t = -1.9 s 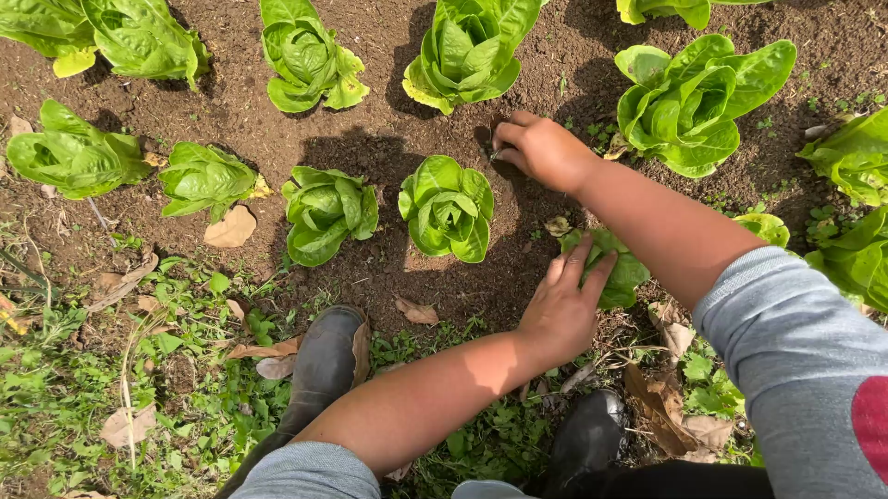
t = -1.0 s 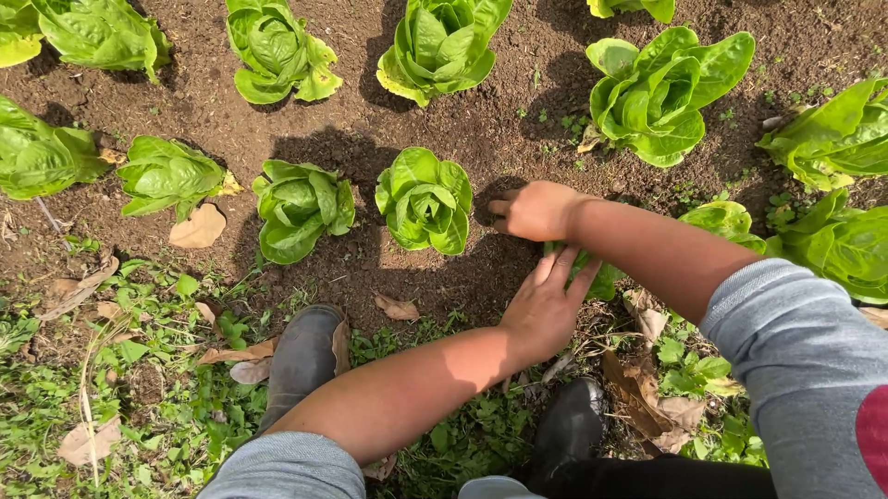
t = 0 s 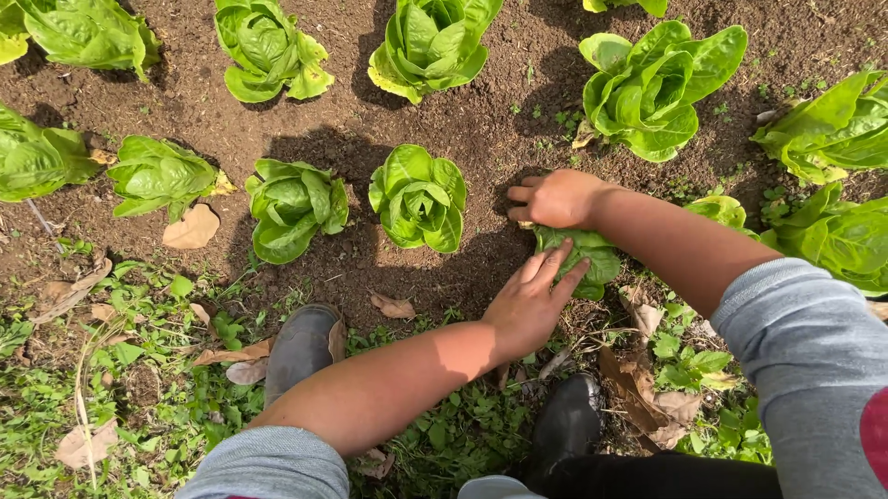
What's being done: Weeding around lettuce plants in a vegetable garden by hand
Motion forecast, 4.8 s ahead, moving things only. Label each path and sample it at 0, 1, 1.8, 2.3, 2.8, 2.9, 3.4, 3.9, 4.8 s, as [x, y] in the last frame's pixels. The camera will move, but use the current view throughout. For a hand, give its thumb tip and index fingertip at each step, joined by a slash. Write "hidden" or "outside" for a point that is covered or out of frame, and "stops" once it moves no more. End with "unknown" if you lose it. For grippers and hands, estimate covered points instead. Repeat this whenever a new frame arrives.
small withered yellow lettuce leaf: [583, 134] [583, 134] [583, 134] [583, 134] [583, 134] [583, 134] [583, 134] [564, 147] [547, 162]
left hand: [527, 307]/[585, 264] [498, 248]/[513, 210] [534, 177]/[548, 170] [474, 260]/[479, 258] [540, 173]/[552, 161] [537, 168]/[547, 158] [572, 144]/[562, 117] [562, 148]/[563, 146] [593, 101]/[632, 103]
right hand: [539, 216]/[517, 219] [577, 187]/[572, 175] [586, 213]/[585, 182] [553, 280]/[550, 266] [573, 190]/[578, 181] [602, 168]/[605, 167] [579, 175]/[582, 168] [592, 133]/[598, 130] [585, 133]/[592, 112]

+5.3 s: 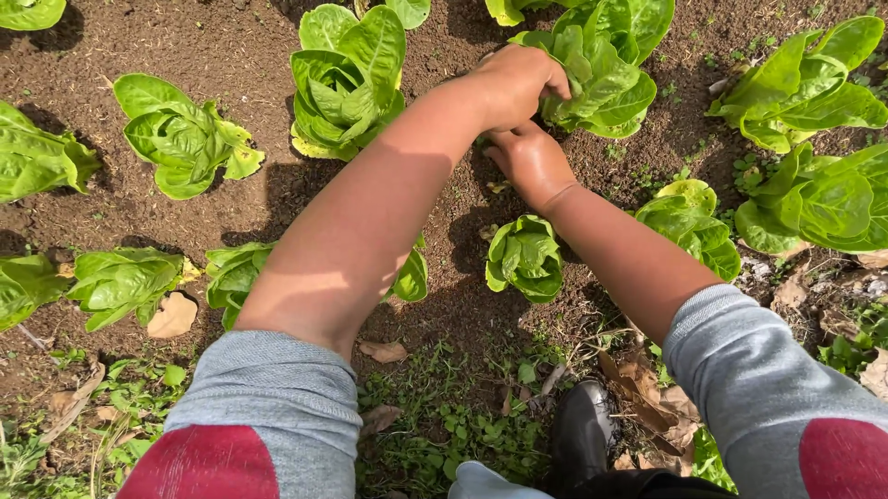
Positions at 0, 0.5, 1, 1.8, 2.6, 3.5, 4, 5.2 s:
left hand: [521, 103]/[566, 100] [433, 107]/[470, 73] [426, 113]/[444, 107] [469, 105]/[481, 74] [490, 120]/[503, 105] [494, 161]/[491, 112] [484, 151]/[509, 135] [497, 216]/[535, 155]
right hand: [489, 149]/[482, 133] [480, 158]/[484, 145] [472, 136]/[474, 118] [508, 135]/[509, 123] [523, 182]/[519, 163] [547, 195]/[550, 187] [524, 188]/[523, 165] [551, 188]/[549, 158]

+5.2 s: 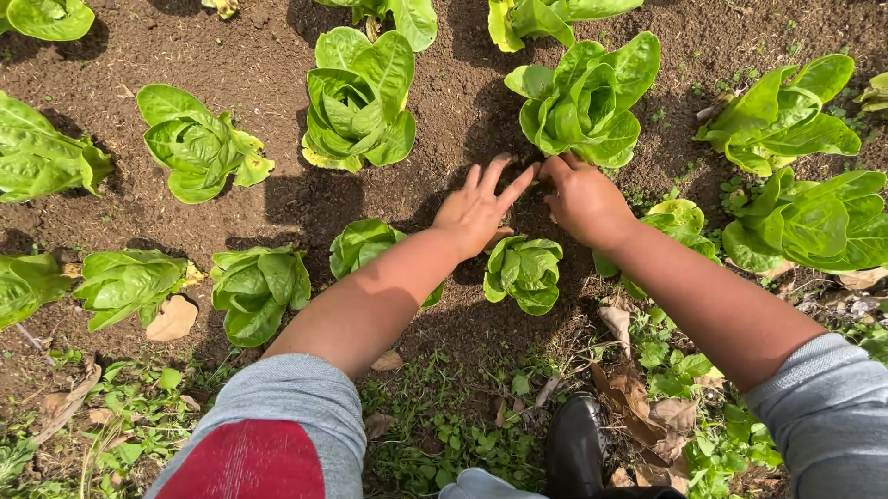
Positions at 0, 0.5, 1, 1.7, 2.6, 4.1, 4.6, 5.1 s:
pale tan dry leaf: [780, 269] [780, 269] [780, 269] [780, 269] [780, 269] [766, 278] [750, 394] [797, 404]
crumpled brown dry leaf: [792, 324] [792, 324] [792, 324] [792, 324] [792, 324] [792, 324] outside [830, 497]
left hand: [494, 225]/[531, 167] [479, 214]/[488, 209] [462, 311]/[462, 307] [476, 256]/[462, 255] [577, 354]/[584, 314] [675, 324]/[661, 295] [742, 450]/[747, 421] [764, 452]/[768, 436]
right hand: [546, 200]/[545, 171] [508, 217]/[496, 187] [518, 326]/[511, 316] [549, 256]/[544, 235] [616, 360]/[592, 314] [746, 280]/[774, 258] [737, 418]/[744, 390] [780, 456]/[781, 466]

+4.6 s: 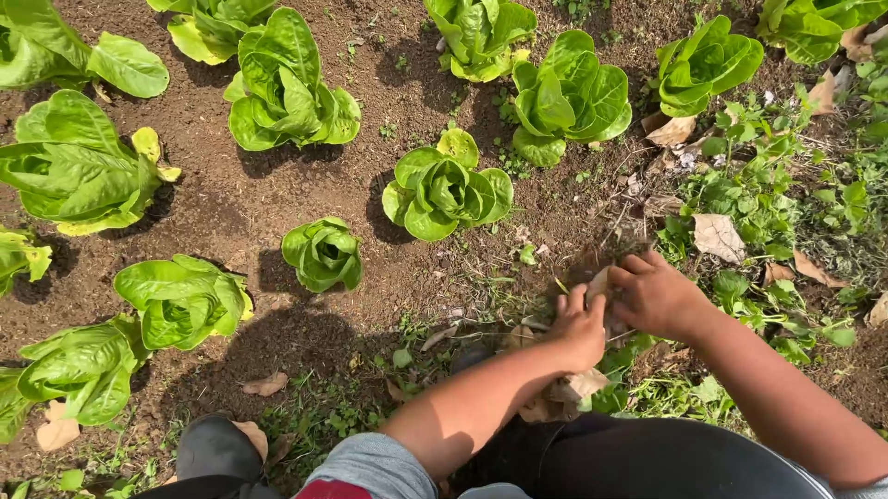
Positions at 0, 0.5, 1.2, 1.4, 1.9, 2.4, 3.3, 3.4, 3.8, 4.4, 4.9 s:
pale tan dry leaf: [599, 284] [642, 276] [660, 297] [673, 327] hidden hidden hidden hidden hidden hidden hidden
crumpled brown dry leaf: [580, 384] [622, 353] hidden hidden hidden hidden hidden hidden hidden hidden hidden
left hand: [601, 339]/[599, 310] [605, 333]/[613, 316] [582, 359]/[590, 315] [578, 371]/[591, 330] [535, 301]/[536, 276] [448, 236]/[449, 213] [451, 233]/[450, 221] [460, 231]/[450, 215] [454, 232]/[449, 221] [460, 242]/[446, 232] [441, 255]/[440, 247]
right hand: [603, 311]/[606, 282] [642, 330]/[647, 339] [610, 357]/[615, 331] [620, 370]/[613, 331] [519, 221]/[515, 214] [499, 215]/[507, 203] [481, 219]/[487, 217] [483, 233]/[484, 231] [479, 216]/[475, 208] [494, 224]/[496, 223] [475, 236]/[466, 232]

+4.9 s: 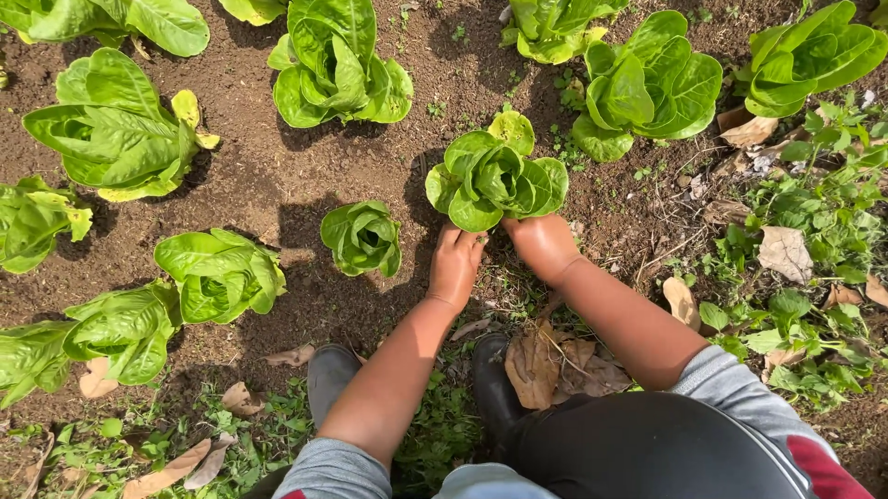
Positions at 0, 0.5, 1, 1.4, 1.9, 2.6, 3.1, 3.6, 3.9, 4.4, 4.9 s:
left hand: [480, 244]/[479, 236] [511, 238]/[514, 230] [544, 231]/[544, 228] [533, 230]/[533, 228] [531, 230]/[531, 225] [532, 222]/[522, 222] [510, 243]/[513, 227] [493, 260]/[487, 231] [506, 280]/[508, 273] [494, 245]/[502, 236] [467, 261]/[465, 247]
right hand: [518, 228]/[509, 223] [586, 217]/[580, 199] [574, 225]/[570, 220] [545, 221]/[555, 206] [568, 245]/[573, 234] [559, 235]/[576, 215] [528, 238]/[529, 221] [513, 256]/[511, 230] [532, 272]/[518, 262] [531, 245]/[527, 232] [502, 247]/[498, 232]

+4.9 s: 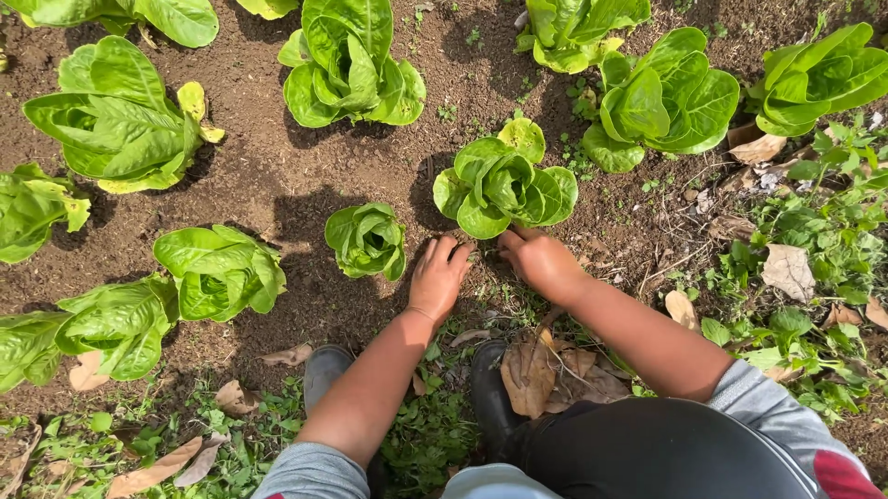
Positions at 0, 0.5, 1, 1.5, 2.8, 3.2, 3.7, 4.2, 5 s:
left hand: [470, 266]/[469, 252] [484, 269]/[477, 252] [501, 263]/[503, 255] [487, 252]/[490, 246] [572, 150]/[578, 153] [568, 207]/[558, 210] [563, 159]/[568, 162] [589, 196]/[589, 177] [597, 209]/[601, 183]
right hand: [506, 254]/[503, 239] [512, 267]/[506, 242] [567, 273]/[561, 267] [523, 258]/[514, 244] [624, 169]/[629, 148] [608, 166]/[620, 165] [636, 189]/[642, 183] [586, 162]/[612, 148] [635, 163]/[641, 166]

